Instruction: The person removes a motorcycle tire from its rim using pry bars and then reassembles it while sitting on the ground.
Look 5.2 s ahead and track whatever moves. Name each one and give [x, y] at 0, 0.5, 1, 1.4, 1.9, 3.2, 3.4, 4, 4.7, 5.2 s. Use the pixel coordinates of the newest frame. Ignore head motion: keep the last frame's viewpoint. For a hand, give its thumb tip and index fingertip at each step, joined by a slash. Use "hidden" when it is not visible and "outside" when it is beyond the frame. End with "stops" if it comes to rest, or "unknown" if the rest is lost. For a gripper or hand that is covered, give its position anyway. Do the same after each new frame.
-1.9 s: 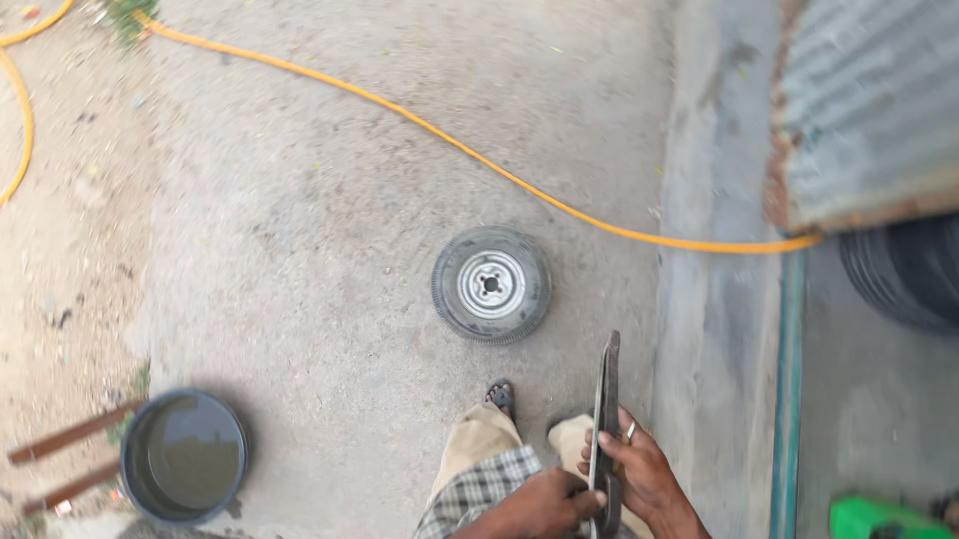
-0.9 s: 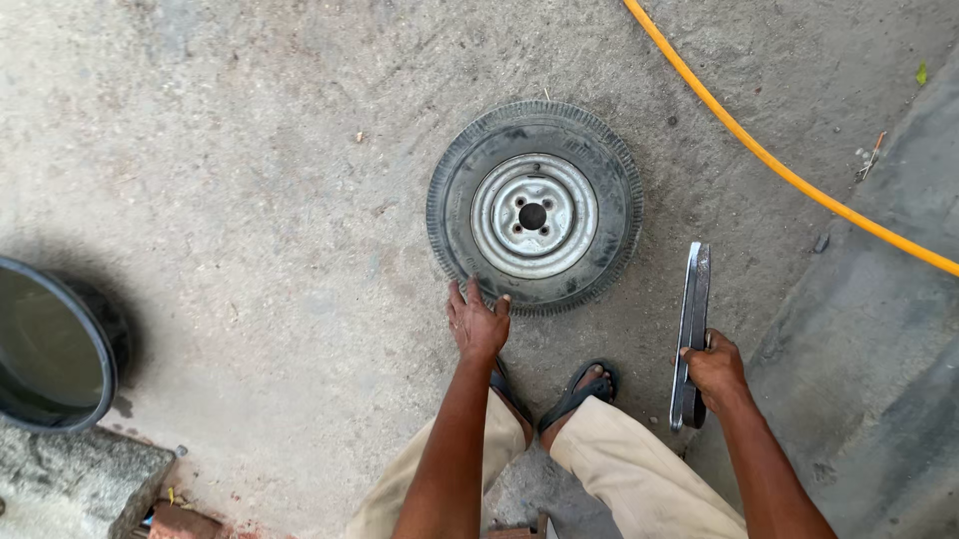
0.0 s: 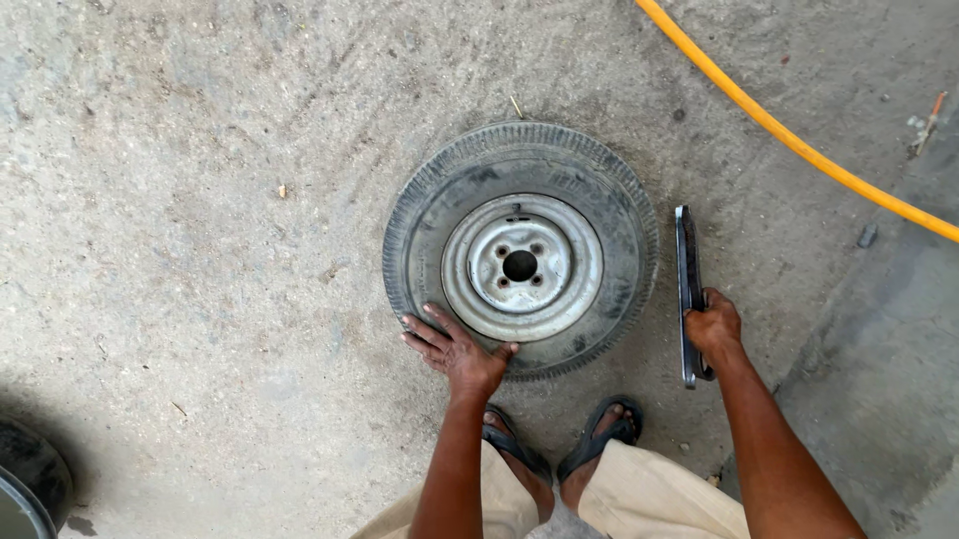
small tire on silver rim: [520, 260] [520, 260] [549, 222] [555, 277] [526, 224] [499, 316] stops
pair of metal pry bars: [691, 296] [684, 278] [740, 357] stops
left hand: [518, 349]/[423, 311] [519, 348]/[422, 306] [486, 336]/[401, 336] [399, 396]/[404, 384] [497, 322]/[444, 269] [523, 325]/[517, 321] [526, 321]/[523, 318] [529, 318]/[529, 316] [538, 307]/[538, 309] [538, 303]/[537, 297]
right hand: [688, 315]/[693, 301] [702, 238]/[706, 222] [559, 315]/[547, 283] [528, 376]/[548, 320] [549, 262]/[557, 233] [525, 333]/[539, 319] [525, 327]/[544, 319] [541, 310]/[556, 315] [542, 311]/[564, 310] [545, 316]/[571, 316]

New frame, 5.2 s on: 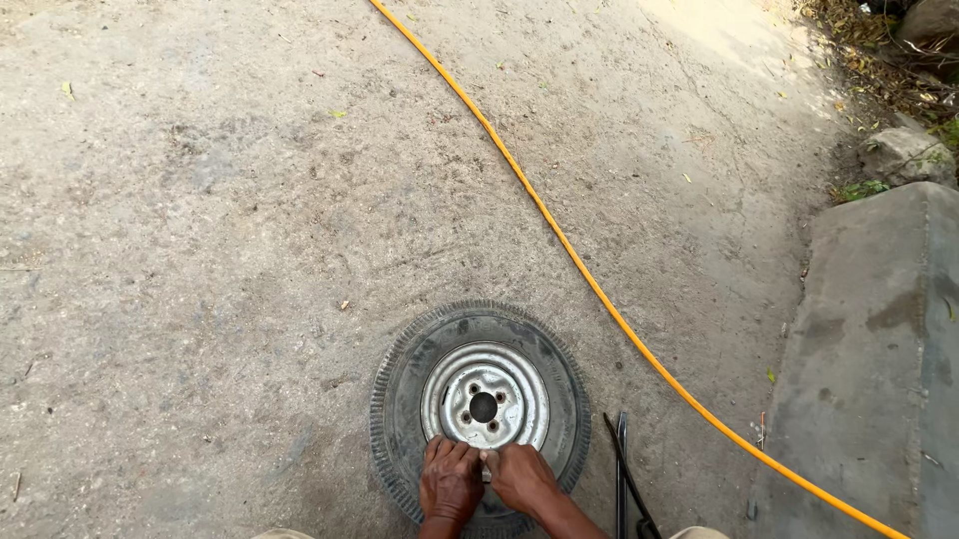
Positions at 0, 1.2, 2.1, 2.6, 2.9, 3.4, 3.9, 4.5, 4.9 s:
right hand: [486, 460]/[501, 473] [492, 471]/[504, 445] [502, 471]/[499, 457] [494, 470]/[500, 468] [494, 471]/[499, 457] [495, 467]/[496, 457] [492, 464]/[491, 448] [495, 470]/[497, 462] [507, 470]/[503, 462]

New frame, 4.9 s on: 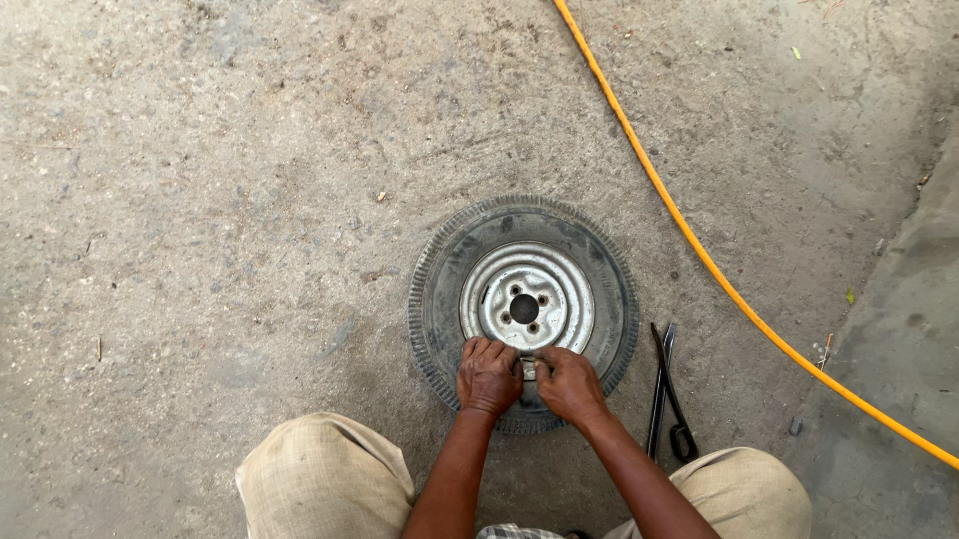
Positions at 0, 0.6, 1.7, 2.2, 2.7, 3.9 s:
small tire on silver rim: [523, 311] [523, 311] [501, 344] [494, 344] [479, 349] [472, 359]
small yellow-handled screwdriver: [529, 368] [648, 388] [605, 421] stops
left hand: [517, 360]/[513, 358] [517, 364]/[514, 355] [444, 298]/[393, 282] [444, 289]/[385, 270] [435, 305]/[378, 282] [432, 302]/[375, 284]
right hand: [538, 366]/[535, 358] [650, 394]/[649, 389] [576, 346]/[615, 351] [562, 338]/[598, 345] [544, 351]/[578, 351] [540, 356]/[576, 355]

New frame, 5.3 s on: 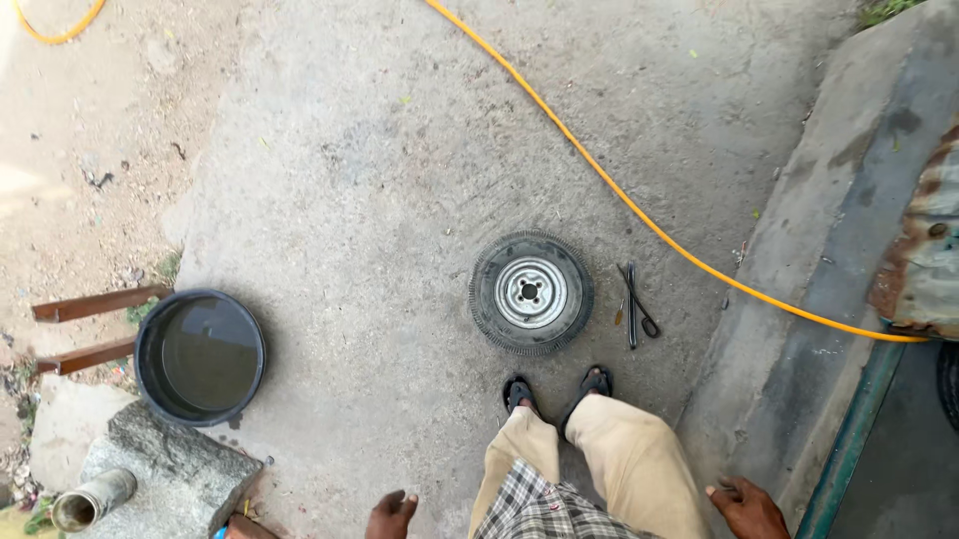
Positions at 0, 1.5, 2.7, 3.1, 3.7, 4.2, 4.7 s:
left hand: [422, 480]/[403, 481] [349, 299]/[334, 302] [346, 343]/[337, 345] [318, 338]/[309, 344] [336, 334]/[329, 342] [349, 295]/[340, 296] [334, 320]/[326, 328]
right hand: [695, 475]/[719, 476] [785, 338]/[805, 347] [771, 323]/[791, 318] [726, 349]/[746, 344] [720, 331]/[739, 326] [718, 353]/[737, 350] [713, 372]/[732, 373]

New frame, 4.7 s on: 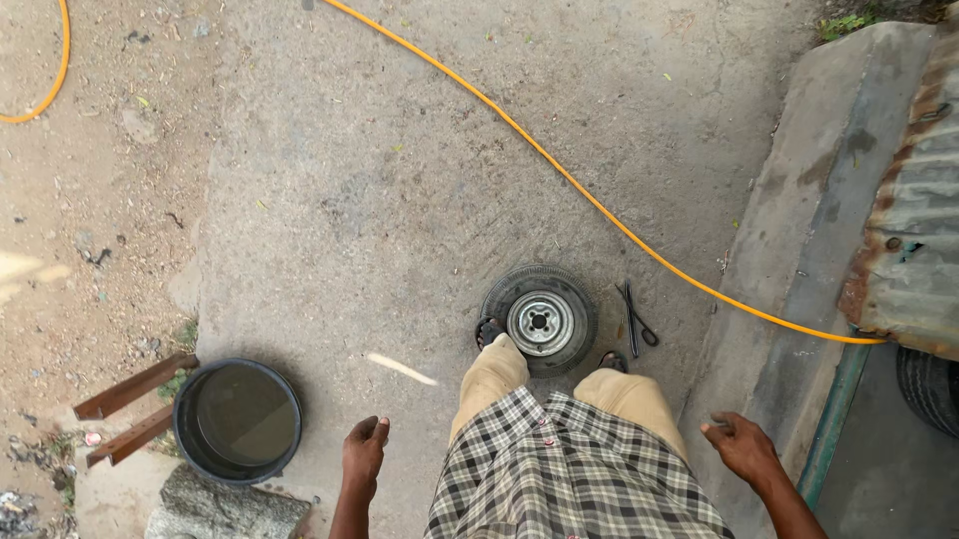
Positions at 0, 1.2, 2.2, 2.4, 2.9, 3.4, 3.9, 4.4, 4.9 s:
small tire on silver rim: [539, 320] [554, 271] [525, 270] [520, 255] [521, 234] [494, 309] stops
left hand: [386, 421]/[377, 422] [447, 344]/[431, 337] [430, 375]/[415, 371] [430, 376]/[415, 370] [434, 364]/[419, 365] [433, 359]/[420, 360] [421, 408]/[411, 408] [381, 438]/[373, 444] [337, 454]/[333, 461]
right hand: [698, 422]/[714, 414] [546, 291]/[555, 296] [550, 265]/[534, 269] [540, 249]/[523, 252] [542, 260]/[563, 264] [555, 324]/[573, 327] [615, 423]/[621, 409] [645, 390]/[659, 385] [595, 312]/[604, 299]

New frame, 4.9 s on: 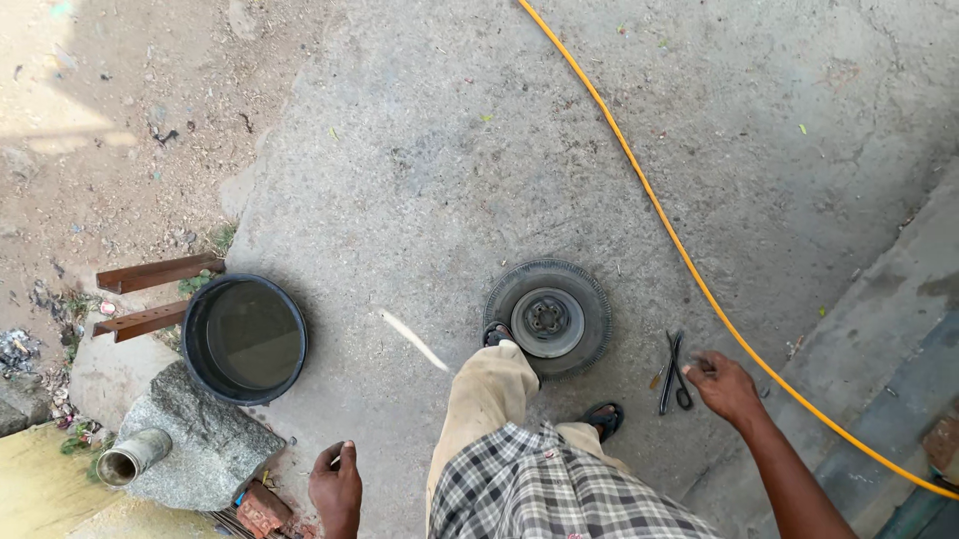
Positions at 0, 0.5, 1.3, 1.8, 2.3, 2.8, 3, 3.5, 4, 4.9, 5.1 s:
left hand: [349, 440]/[343, 445] [346, 430]/[345, 433] [356, 474]/[357, 478] [337, 452]/[341, 451] [367, 461]/[367, 462] [337, 440]/[340, 440] [354, 443]/[357, 441] [350, 444]/[351, 445] [370, 459]/[373, 460] [409, 352]/[401, 354] [423, 328]/[421, 328]
right hand: [684, 365]/[696, 351] [707, 465]/[722, 451] [681, 359]/[699, 339] [679, 395]/[696, 377] [694, 352]/[711, 329] [688, 414]/[704, 394] [683, 360]/[698, 339] [705, 450]/[725, 435] [716, 402]/[728, 382] [752, 458]/[767, 447] [721, 472]/[734, 467]

